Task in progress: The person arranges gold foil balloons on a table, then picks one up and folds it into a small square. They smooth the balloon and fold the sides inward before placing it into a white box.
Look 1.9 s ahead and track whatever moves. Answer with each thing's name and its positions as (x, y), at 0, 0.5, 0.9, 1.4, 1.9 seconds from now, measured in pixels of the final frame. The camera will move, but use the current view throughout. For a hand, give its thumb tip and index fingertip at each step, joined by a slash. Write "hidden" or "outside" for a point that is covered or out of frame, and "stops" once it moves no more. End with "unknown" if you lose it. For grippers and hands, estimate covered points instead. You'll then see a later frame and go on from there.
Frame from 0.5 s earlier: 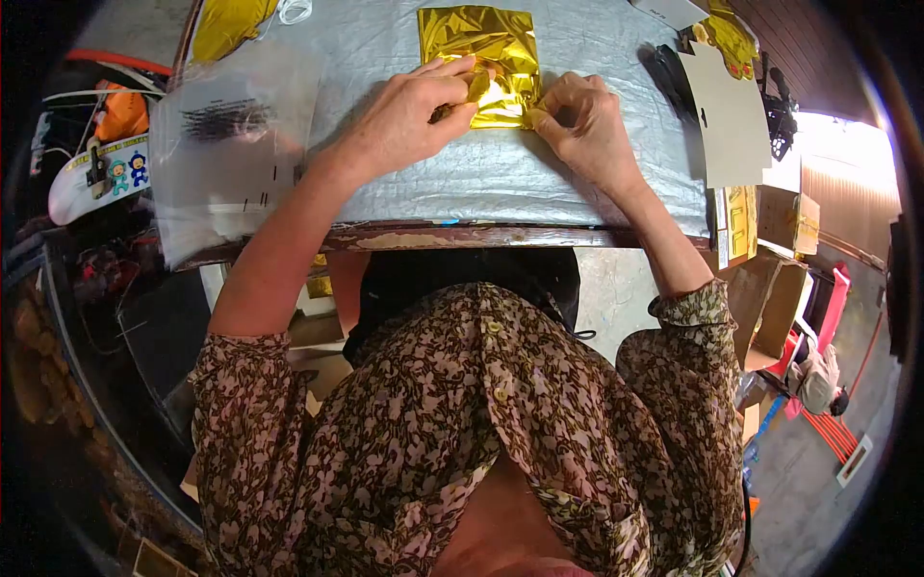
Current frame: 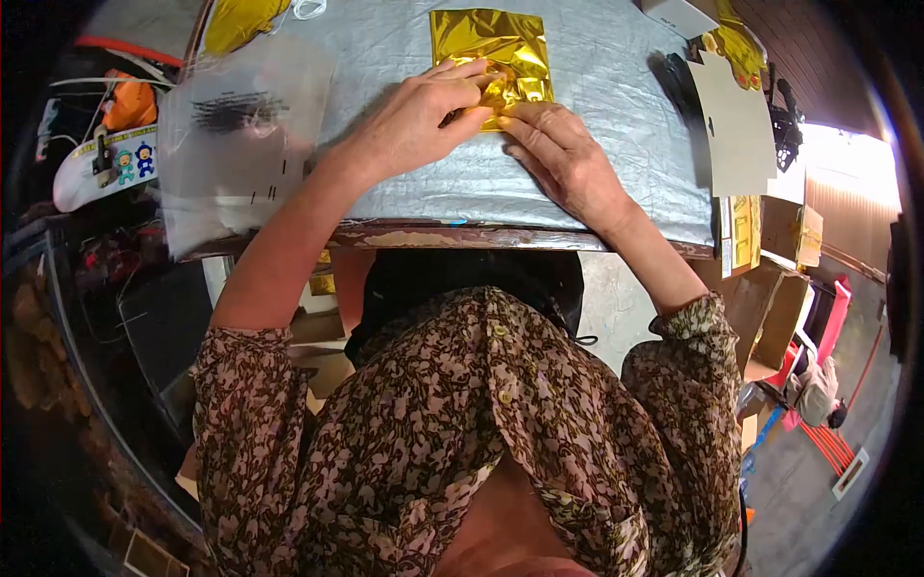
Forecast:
left hand: (480, 115)/(465, 110) (473, 143)/(450, 103) (442, 116)/(421, 118) (442, 120)/(432, 112) (450, 123)/(447, 123)

